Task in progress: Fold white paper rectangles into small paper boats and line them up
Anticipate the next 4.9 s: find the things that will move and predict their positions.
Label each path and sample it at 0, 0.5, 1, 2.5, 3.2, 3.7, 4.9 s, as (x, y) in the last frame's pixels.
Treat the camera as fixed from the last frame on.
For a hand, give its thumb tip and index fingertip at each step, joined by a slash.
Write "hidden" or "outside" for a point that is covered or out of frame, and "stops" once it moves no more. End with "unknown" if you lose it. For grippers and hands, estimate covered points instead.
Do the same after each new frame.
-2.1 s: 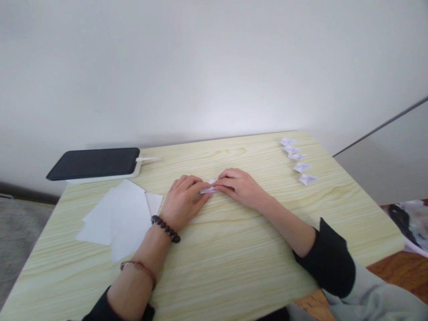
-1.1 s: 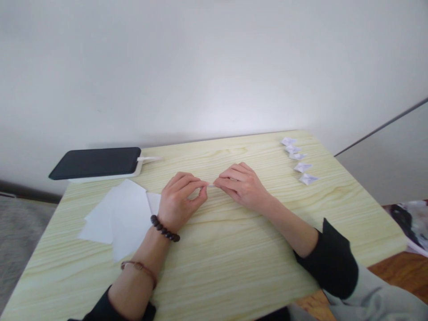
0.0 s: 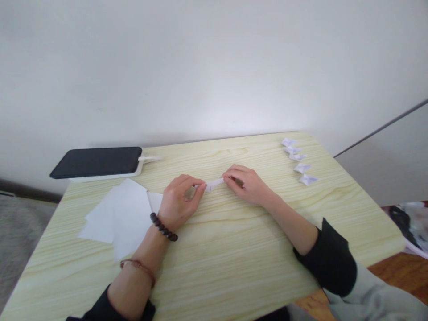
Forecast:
left hand: (205, 185)/(205, 188) (205, 185)/(207, 187) (202, 183)/(207, 180) (205, 186)/(211, 185) (206, 184)/(206, 184) (210, 187)/(207, 186) (210, 188)/(214, 185)
right hand: (226, 181)/(221, 182) (222, 185)/(222, 191) (222, 185)/(218, 189) (221, 183)/(217, 190) (220, 184)/(222, 182) (219, 184)/(215, 185) (218, 185)/(214, 184)

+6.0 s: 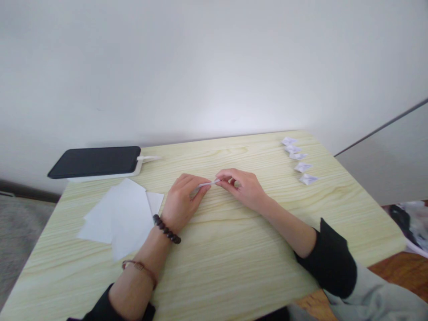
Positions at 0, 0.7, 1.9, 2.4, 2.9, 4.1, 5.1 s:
small folded white paper: (211, 184) (204, 191) (205, 192) (210, 187) (212, 183) (212, 176) (211, 179)
left hand: (209, 186)/(211, 184) (212, 187)/(212, 189) (211, 188)/(211, 191) (211, 187)/(208, 181) (210, 186)/(210, 180) (202, 180)/(199, 179) (203, 179)/(202, 179)
right hand: (218, 184)/(215, 179) (220, 190)/(213, 190) (218, 193)/(214, 196) (223, 185)/(219, 189) (219, 184)/(216, 184) (224, 178)/(221, 178) (223, 179)/(219, 179)

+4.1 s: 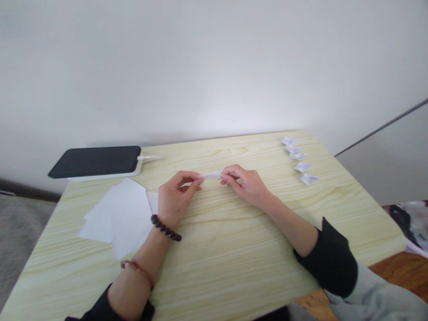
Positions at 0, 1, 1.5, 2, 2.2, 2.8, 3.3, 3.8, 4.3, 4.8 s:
left hand: (202, 179)/(200, 179) (203, 179)/(202, 179) (204, 180)/(203, 178) (204, 183)/(204, 184) (204, 181)/(200, 177) (199, 175)/(203, 179) (208, 183)/(208, 185) (206, 185)/(206, 188) (206, 184)/(205, 189) (207, 187)/(210, 196)

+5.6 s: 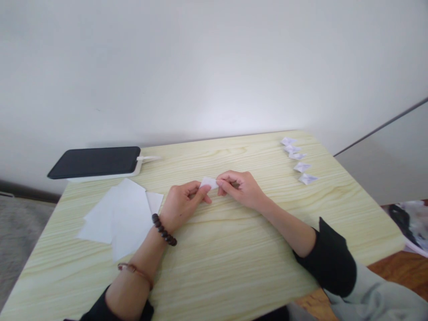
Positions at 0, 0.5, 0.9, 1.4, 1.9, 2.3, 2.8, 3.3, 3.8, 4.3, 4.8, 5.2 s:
left hand: (211, 188)/(209, 194) (213, 193)/(210, 179) (212, 192)/(210, 179) (212, 192)/(210, 180) (208, 193)/(217, 173) (206, 188)/(211, 177) (206, 189)/(203, 197) (211, 188)/(209, 196) (209, 189)/(211, 175) (211, 191)/(215, 181) (211, 190)/(213, 183) (216, 194)/(216, 173)
right hand: (219, 183)/(216, 187) (218, 189)/(218, 178) (217, 191)/(220, 194) (219, 190)/(222, 195) (216, 193)/(221, 197) (215, 194)/(219, 199) (216, 191)/(221, 196) (213, 185)/(215, 189) (216, 183)/(215, 186) (216, 187)/(215, 187) (216, 187)/(219, 191) (215, 188)/(222, 194)

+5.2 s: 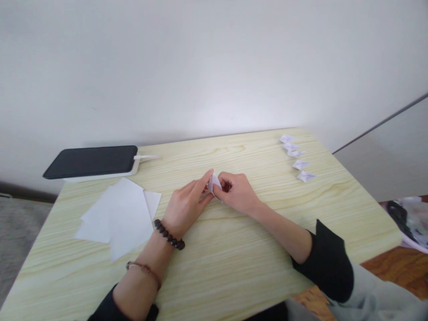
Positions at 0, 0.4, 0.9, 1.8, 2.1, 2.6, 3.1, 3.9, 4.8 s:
small folded white paper: (215, 183) (216, 178) (208, 185) (207, 184) (207, 185) (206, 186) (207, 181) (208, 188) (204, 186)
left hand: (213, 192)/(214, 172) (212, 194)/(214, 172) (205, 186)/(210, 178) (203, 178)/(209, 176) (206, 181)/(205, 174) (204, 179)/(207, 177) (210, 183)/(209, 175) (209, 182)/(209, 180) (213, 188)/(211, 187)
right hand: (213, 187)/(220, 193) (215, 182)/(223, 189) (211, 186)/(213, 186) (217, 183)/(208, 184) (215, 185)/(210, 182) (211, 186)/(213, 188) (214, 182)/(217, 188) (213, 186)/(215, 193) (212, 185)/(218, 194)

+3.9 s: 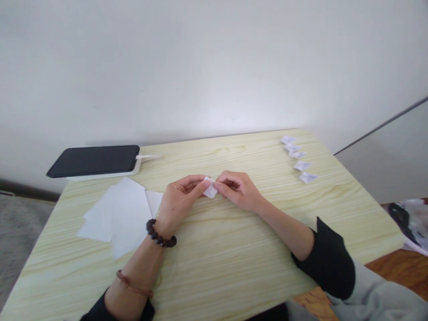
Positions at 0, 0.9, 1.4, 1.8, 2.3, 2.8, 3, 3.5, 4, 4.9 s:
left hand: (211, 182)/(210, 180) (215, 188)/(212, 187) (209, 182)/(210, 187) (208, 183)/(207, 184) (212, 192)/(213, 182) (212, 193)/(212, 180) (211, 191)/(209, 181) (209, 193)/(210, 185) (207, 189)/(210, 186) (205, 185)/(204, 187)
right hand: (214, 186)/(216, 192) (213, 185)/(219, 194) (213, 186)/(219, 194) (211, 189)/(219, 196) (214, 185)/(219, 183) (214, 187)/(219, 184) (216, 184)/(220, 186) (217, 189)/(220, 187) (215, 186)/(217, 187) (216, 185)/(216, 186)

